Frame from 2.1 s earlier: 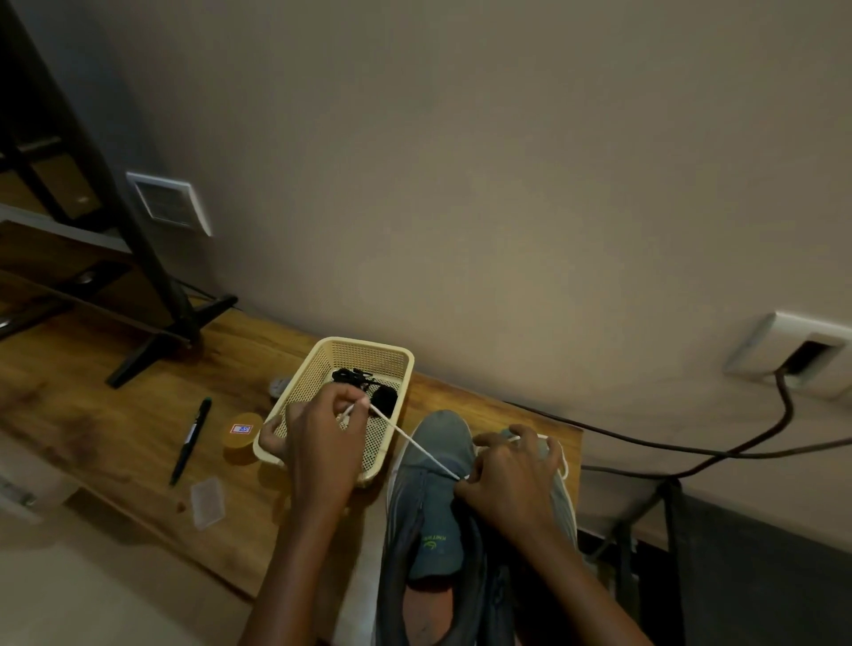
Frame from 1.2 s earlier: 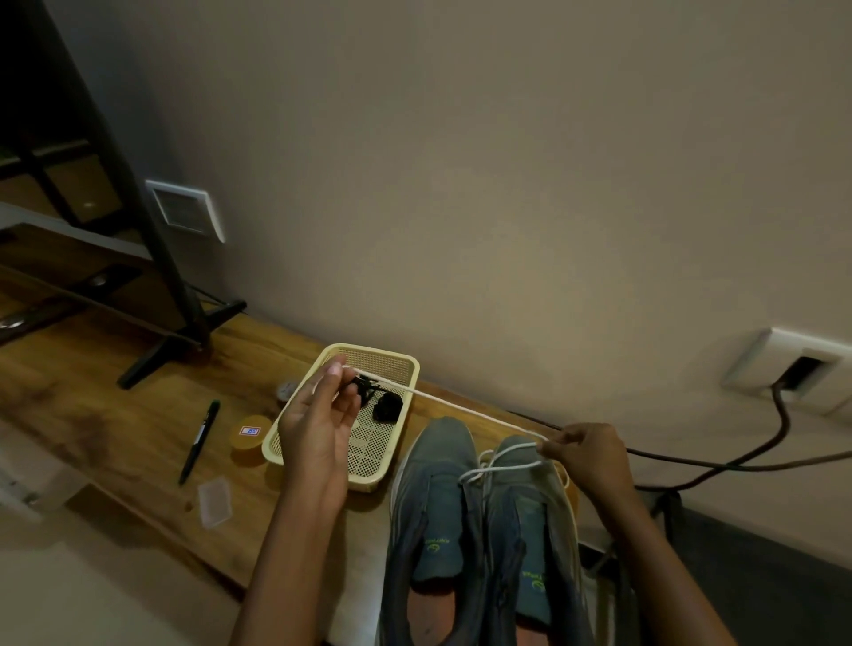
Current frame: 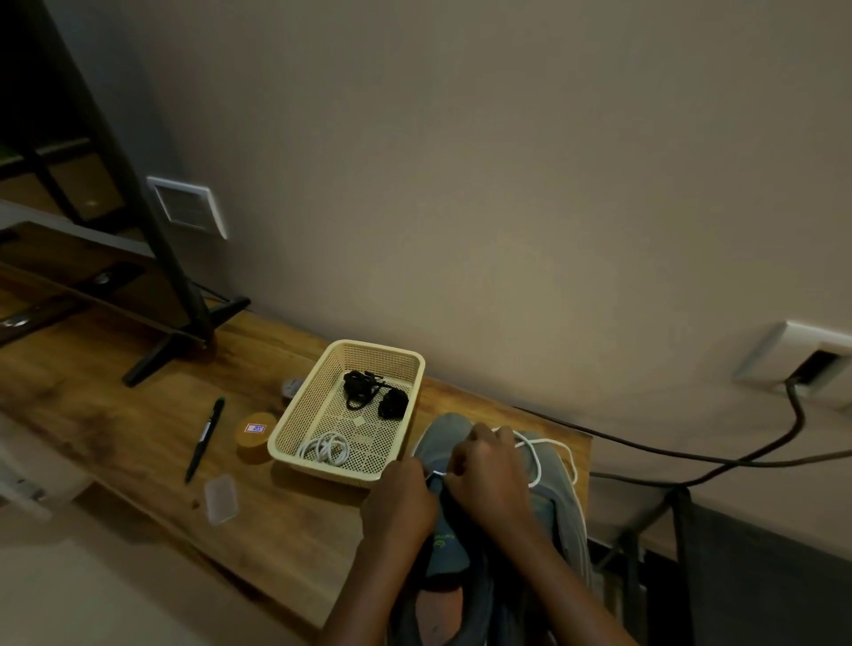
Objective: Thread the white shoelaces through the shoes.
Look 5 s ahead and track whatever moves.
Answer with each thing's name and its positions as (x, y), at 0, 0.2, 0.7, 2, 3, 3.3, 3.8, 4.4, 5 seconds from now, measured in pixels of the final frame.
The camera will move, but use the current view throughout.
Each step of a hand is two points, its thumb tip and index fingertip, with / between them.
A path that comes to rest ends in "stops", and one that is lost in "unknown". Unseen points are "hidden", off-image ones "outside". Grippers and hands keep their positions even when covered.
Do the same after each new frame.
white shoelace: (527, 450) (527, 451) (527, 449) (529, 448) (525, 447) (444, 480) (431, 477) (423, 470) (417, 466)
left hand: (424, 471)/(424, 465) (416, 478)/(422, 477) (413, 476)/(425, 468) (421, 477)/(423, 472) (426, 453)/(425, 455) (404, 438)/(401, 435) (416, 457)/(423, 431) (400, 447)/(404, 410) (381, 432)/(385, 425)
right hand: (456, 457)/(453, 459) (444, 463)/(444, 459) (444, 508)/(450, 493) (430, 465)/(430, 463) (430, 479)/(434, 494) (431, 491)/(447, 510) (412, 491)/(433, 496) (425, 497)/(436, 500) (427, 498)/(448, 508)

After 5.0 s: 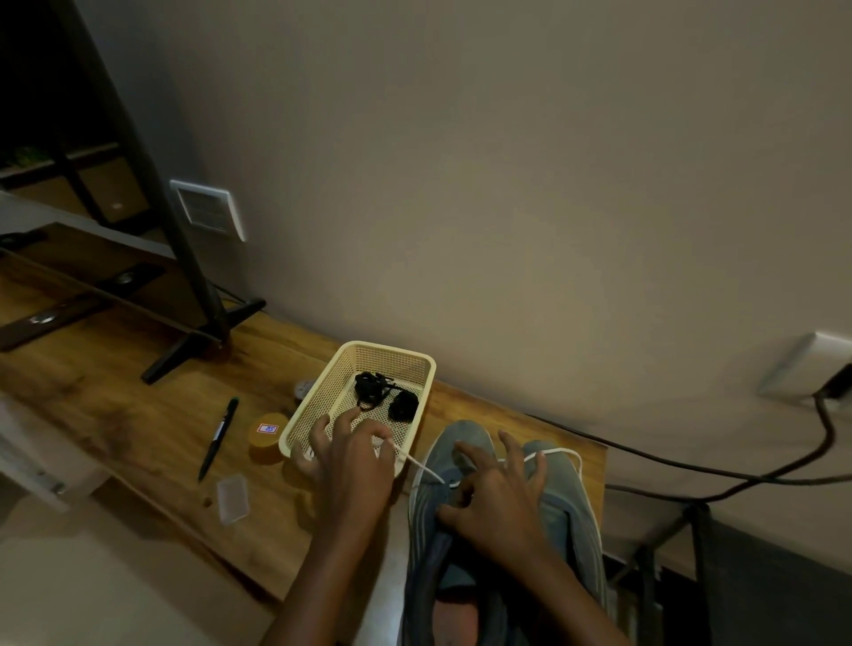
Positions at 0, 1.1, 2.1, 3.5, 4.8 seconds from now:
white shoelace: (429, 472) (436, 477) (451, 484) (491, 597) (713, 518)
left hand: (393, 436)/(396, 429) (414, 449)/(417, 448) (424, 446)/(422, 444) (384, 260)/(383, 273) (411, 143)/(410, 164)
right hand: (437, 505)/(459, 515) (436, 507)/(450, 512) (469, 451)/(477, 461) (628, 340)/(615, 335) (737, 286)/(744, 226)

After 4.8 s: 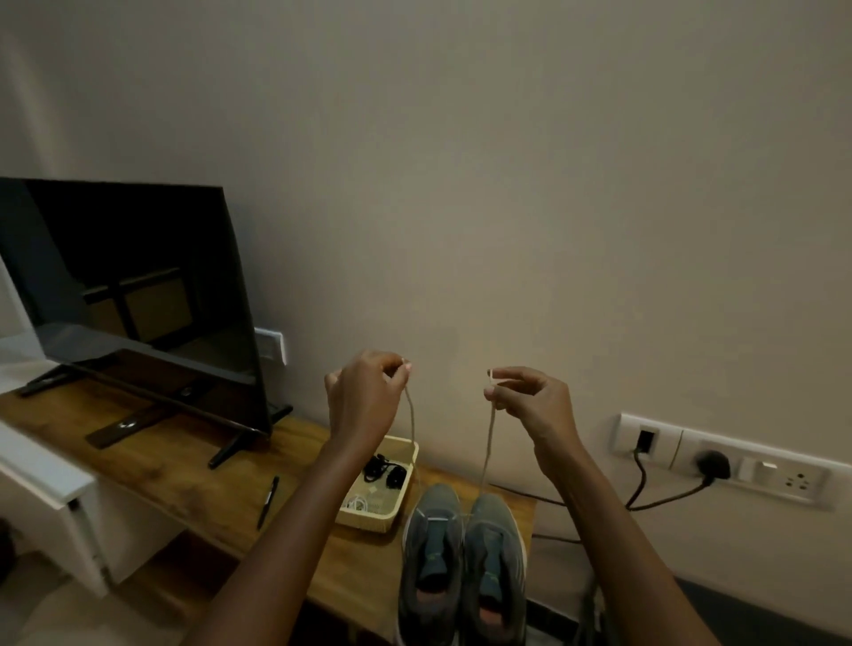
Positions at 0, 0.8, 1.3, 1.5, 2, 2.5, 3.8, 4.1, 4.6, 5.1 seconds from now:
white shoelace: (487, 453) (422, 518) stops
left hand: (406, 356)/(405, 357) (421, 522)/(422, 510) (414, 521)/(418, 507) (418, 522)/(423, 507) (417, 522)/(421, 505) (425, 520)/(426, 518) (414, 509)/(414, 509) (401, 510)/(401, 501) (389, 504)/(392, 505) (401, 506)/(403, 507)
right hand: (485, 390)/(487, 375) (436, 510)/(436, 516) (428, 510)/(429, 513) (428, 509)/(428, 513) (433, 513)/(433, 523) (424, 514)/(425, 515) (420, 524)/(428, 529) (421, 523)/(427, 526) (420, 520)/(428, 519) (421, 520)/(427, 519)

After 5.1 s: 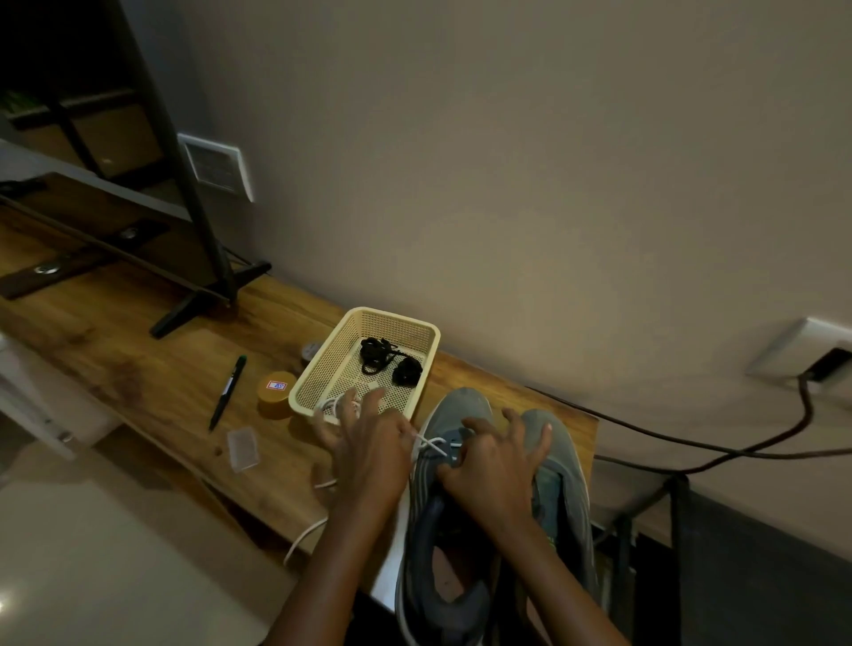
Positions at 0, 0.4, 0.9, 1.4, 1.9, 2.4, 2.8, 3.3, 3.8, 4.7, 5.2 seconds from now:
white shoelace: (434, 445) (439, 451) (443, 448) (438, 447) (438, 449) (449, 450) (449, 452) (445, 452) (454, 455) (453, 453) (469, 459)
left hand: (413, 427)/(416, 427) (440, 446)/(441, 433) (438, 440)/(439, 423) (403, 421)/(403, 422) (409, 435)/(407, 439) (435, 439)/(435, 444) (433, 442)/(432, 459) (421, 435)/(423, 424) (466, 332)/(475, 323) (389, 295)/(395, 287) (474, 433)/(468, 432)
right hand: (442, 450)/(451, 444) (438, 447)/(452, 440) (441, 459)/(454, 467) (445, 460)/(453, 469) (448, 461)/(455, 470) (451, 461)/(456, 470) (447, 461)/(455, 462) (498, 406)/(491, 416) (444, 376)/(440, 372) (481, 439)/(484, 439) (489, 449)/(494, 462)

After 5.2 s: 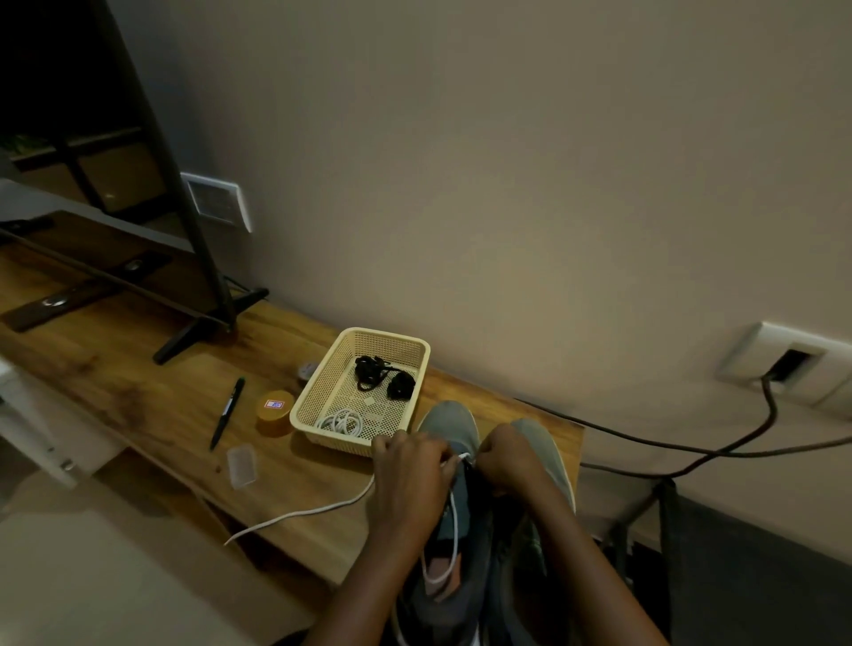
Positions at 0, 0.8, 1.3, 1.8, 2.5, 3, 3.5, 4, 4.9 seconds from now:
left hand: (460, 441)/(456, 441) (458, 449)/(458, 456) (460, 454)/(459, 464) (464, 457)/(463, 458) (454, 451)/(459, 436) (453, 465)/(453, 429) (449, 473)/(448, 433) (461, 475)/(461, 492) (455, 489)/(454, 502)
right hand: (476, 457)/(481, 469) (480, 460)/(486, 471) (478, 462)/(483, 473) (472, 461)/(473, 474) (513, 432)/(509, 436) (481, 444)/(479, 439) (509, 438)/(504, 426) (487, 439)/(483, 436) (523, 415)/(522, 413)

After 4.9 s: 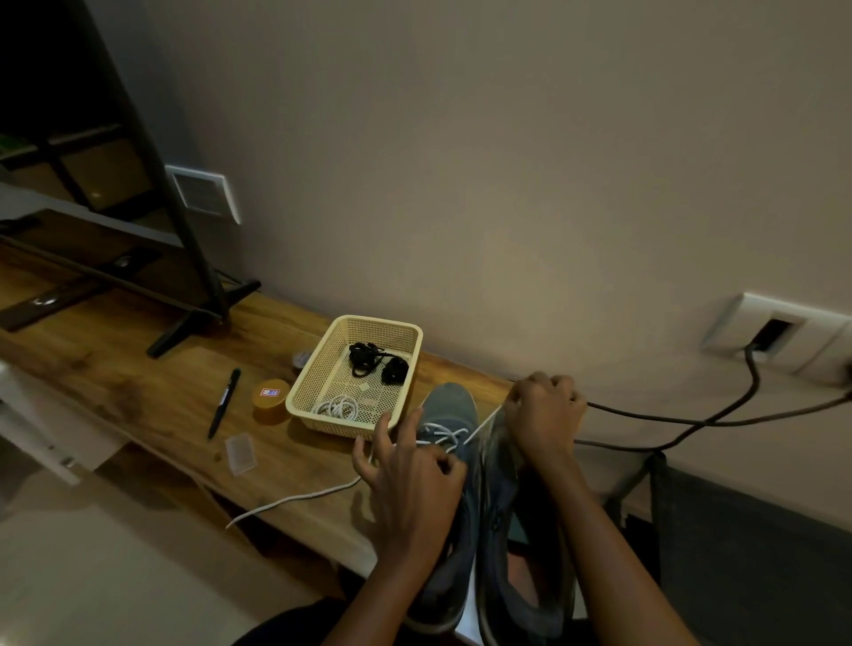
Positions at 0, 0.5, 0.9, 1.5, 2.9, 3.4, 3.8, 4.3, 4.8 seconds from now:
white shoelace: (453, 437) (450, 435) (451, 433) (449, 440) (540, 307) (449, 433) (467, 474) (445, 440) (428, 439)
left hand: (449, 466)/(449, 479) (464, 453)/(455, 472) (455, 457)/(449, 476) (456, 456)/(448, 478) (520, 332)/(534, 320) (458, 341)/(467, 340) (478, 380)/(482, 392) (437, 440)/(418, 446) (403, 454)/(415, 447)
right hand: (514, 393)/(513, 391) (467, 429)/(466, 427) (477, 422)/(474, 411) (484, 429)/(482, 423) (611, 284)/(596, 260) (482, 331)/(469, 335) (468, 340)/(470, 331) (583, 324)/(571, 305) (444, 430)/(438, 437)

